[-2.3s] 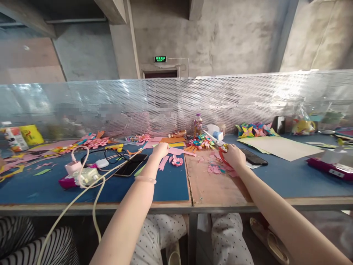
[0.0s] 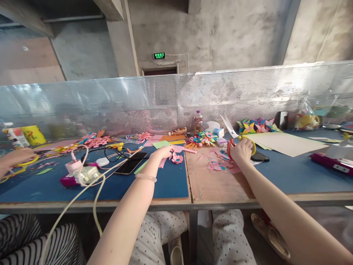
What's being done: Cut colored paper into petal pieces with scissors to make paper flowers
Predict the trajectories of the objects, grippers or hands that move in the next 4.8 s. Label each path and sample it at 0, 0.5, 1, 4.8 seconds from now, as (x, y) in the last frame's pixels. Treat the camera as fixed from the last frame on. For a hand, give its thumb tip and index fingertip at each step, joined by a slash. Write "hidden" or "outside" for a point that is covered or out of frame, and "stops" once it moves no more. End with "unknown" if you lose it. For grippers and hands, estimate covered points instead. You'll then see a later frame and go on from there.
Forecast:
scissors with red and yellow handles: (235, 137) (237, 135) (234, 136) (228, 139)
left hand: (171, 155)/(175, 154) (171, 156)/(176, 153) (168, 151)/(170, 147) (148, 137)/(152, 136)
right hand: (230, 141)/(241, 140) (233, 139)/(242, 138) (231, 140)/(239, 138) (226, 144)/(233, 140)

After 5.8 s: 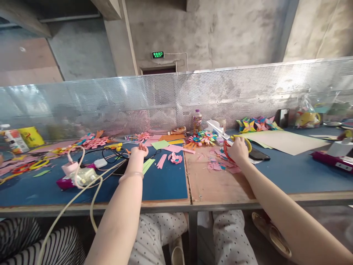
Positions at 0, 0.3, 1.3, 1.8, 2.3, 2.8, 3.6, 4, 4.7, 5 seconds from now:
scissors with red and yellow handles: (227, 138) (227, 138) (225, 140) (224, 138) (224, 140) (221, 135) (219, 136) (210, 141) (187, 152) (189, 153)
pink paper piece with narrow tab: (174, 149) (174, 149) (174, 149) (174, 149) (174, 149) (175, 148) (157, 134) (158, 135) (158, 135) (163, 135)
right hand: (226, 143)/(233, 139) (226, 143)/(233, 139) (225, 144)/(231, 140) (224, 143)/(231, 140) (224, 143)/(230, 140) (219, 144)/(228, 138) (216, 143)/(224, 136) (211, 148)/(217, 140) (186, 154)/(192, 156) (193, 156)/(197, 157)

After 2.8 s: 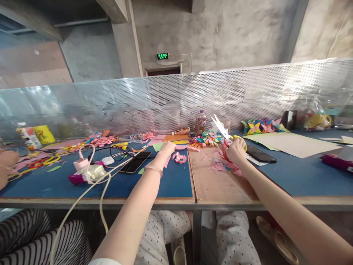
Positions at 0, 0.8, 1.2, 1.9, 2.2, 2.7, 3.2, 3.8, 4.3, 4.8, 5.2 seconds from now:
scissors with red and yellow handles: (226, 136) (224, 136) (215, 142) (192, 152) (194, 153) stops
pink paper piece with narrow tab: (180, 147) (163, 134) (164, 135) (163, 134) (169, 134) (176, 136) (177, 134) (178, 134) stops
left hand: (175, 150)/(177, 150) (160, 133)/(162, 129) (164, 137)/(164, 133) (165, 138)/(165, 133) (167, 136)/(167, 133) (173, 137)/(174, 133) (174, 135)/(176, 132) (176, 135)/(177, 133) stops
right hand: (224, 144)/(233, 139) (221, 144)/(229, 137) (216, 148)/(222, 141) (191, 154)/(197, 155) (198, 155)/(202, 157) stops

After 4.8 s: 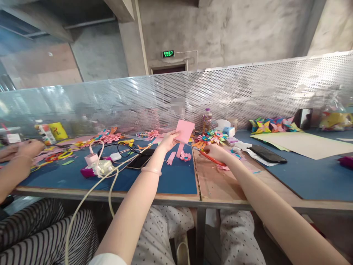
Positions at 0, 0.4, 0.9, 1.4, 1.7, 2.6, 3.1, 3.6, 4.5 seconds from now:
scissors with red and yellow handles: (199, 150) (200, 150) (200, 151) (207, 136) (207, 134) (217, 133) (200, 139) (203, 138) (204, 137)
pink paper piece with narrow tab: (185, 132) (185, 132) (183, 132) (182, 133) (192, 146) (198, 135) (183, 133) (179, 137) (178, 128)
left hand: (181, 133)/(184, 131) (182, 133)/(183, 131) (180, 134)/(182, 130) (178, 134)/(179, 132) (189, 143)/(191, 140) (196, 138)/(196, 139) (183, 134)/(184, 134) (177, 135)/(179, 135) (176, 130)/(177, 128)
right hand: (201, 154)/(207, 156) (201, 154)/(207, 157) (201, 154)/(206, 157) (207, 141)/(210, 141) (202, 142)/(205, 140) (207, 137)/(208, 136) (200, 146)/(202, 144) (204, 145)/(207, 146) (201, 144)/(207, 146)

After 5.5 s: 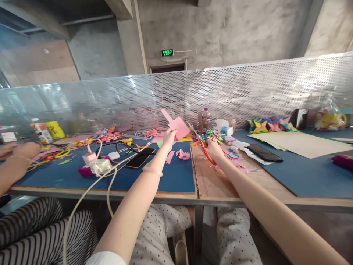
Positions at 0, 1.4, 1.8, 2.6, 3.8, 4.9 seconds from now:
left hand: (178, 130)/(179, 129) (182, 128)/(182, 127) (184, 129)/(183, 128) (184, 131)/(184, 129) (182, 129)/(182, 129) (185, 130)/(184, 131)

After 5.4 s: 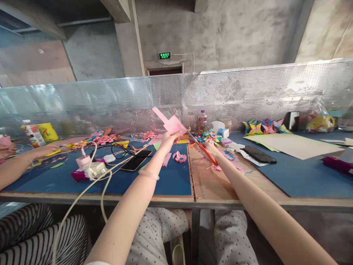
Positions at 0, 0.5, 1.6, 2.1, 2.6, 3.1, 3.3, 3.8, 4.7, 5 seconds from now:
pink paper piece with narrow tab: (174, 126) (174, 126) (143, 137) (158, 131) (174, 131) (170, 127) (169, 127) (171, 127) (174, 127) (174, 127)
left hand: (182, 133)/(181, 134) (181, 133)/(181, 134) (150, 136)/(151, 135) (165, 134)/(164, 133) (179, 135)/(178, 135) (176, 132)/(176, 133) (176, 131)/(175, 133) (177, 130)/(176, 132) (180, 132)/(180, 132) (180, 132)/(180, 132)

